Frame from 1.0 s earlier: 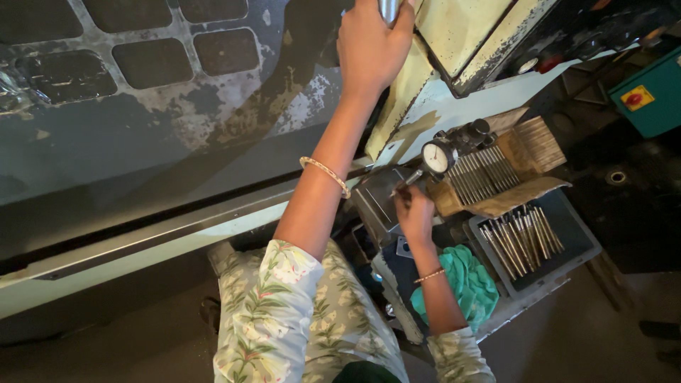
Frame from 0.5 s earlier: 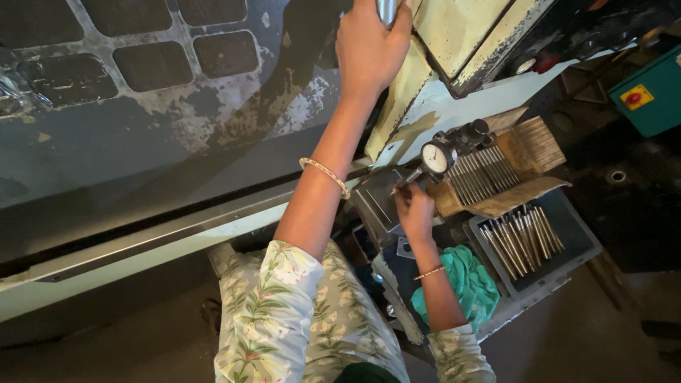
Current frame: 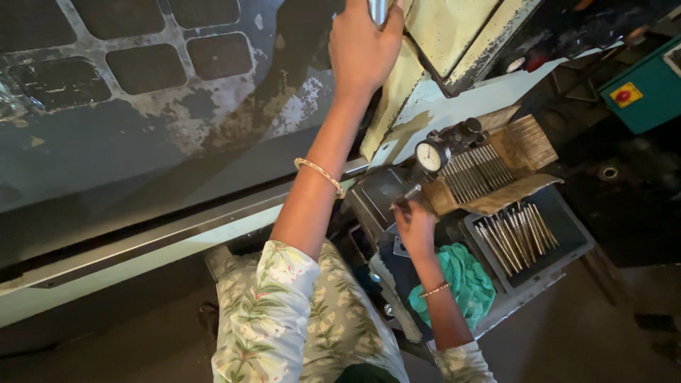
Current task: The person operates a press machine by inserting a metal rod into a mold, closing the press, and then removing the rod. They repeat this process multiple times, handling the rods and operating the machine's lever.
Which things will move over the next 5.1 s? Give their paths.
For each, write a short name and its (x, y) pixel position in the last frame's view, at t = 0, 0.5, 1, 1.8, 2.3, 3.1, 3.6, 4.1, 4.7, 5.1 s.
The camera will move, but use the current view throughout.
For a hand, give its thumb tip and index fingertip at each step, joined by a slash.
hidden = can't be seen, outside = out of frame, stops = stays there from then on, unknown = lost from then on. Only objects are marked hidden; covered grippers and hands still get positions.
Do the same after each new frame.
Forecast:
slim metal rod: (406, 197) (405, 185) (404, 183) (406, 182) (446, 209) (427, 205) (430, 227) (405, 201) (400, 197) (401, 197)
left hand: (398, 4)/(372, 1) (399, 4)/(373, 5) (397, 5)/(374, 8) (397, 5)/(373, 4) (400, 11)/(374, 23) (398, 6)/(376, 20) (398, 9)/(377, 17) (397, 6)/(373, 7) stops
right hand: (395, 206)/(401, 203) (395, 196)/(400, 191) (397, 194)/(399, 184) (394, 192)/(415, 175) (435, 221)/(442, 215) (419, 208)/(422, 199) (416, 241)/(419, 228) (394, 208)/(398, 203) (385, 207)/(396, 210) (382, 211)/(392, 207)

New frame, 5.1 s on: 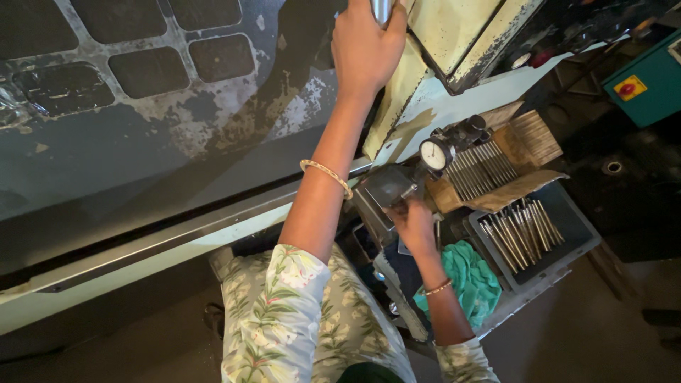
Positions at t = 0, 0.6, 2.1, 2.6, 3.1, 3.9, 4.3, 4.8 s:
slim metal rod: (404, 196) (404, 193) (406, 179) (408, 182) (411, 194) (408, 192) (408, 190) (408, 186)
right hand: (386, 210)/(396, 206) (392, 202)/(402, 201) (396, 188)/(399, 181) (399, 191)/(403, 185) (394, 200)/(406, 196) (394, 201)/(402, 195) (391, 198)/(401, 196) (393, 195)/(399, 192)

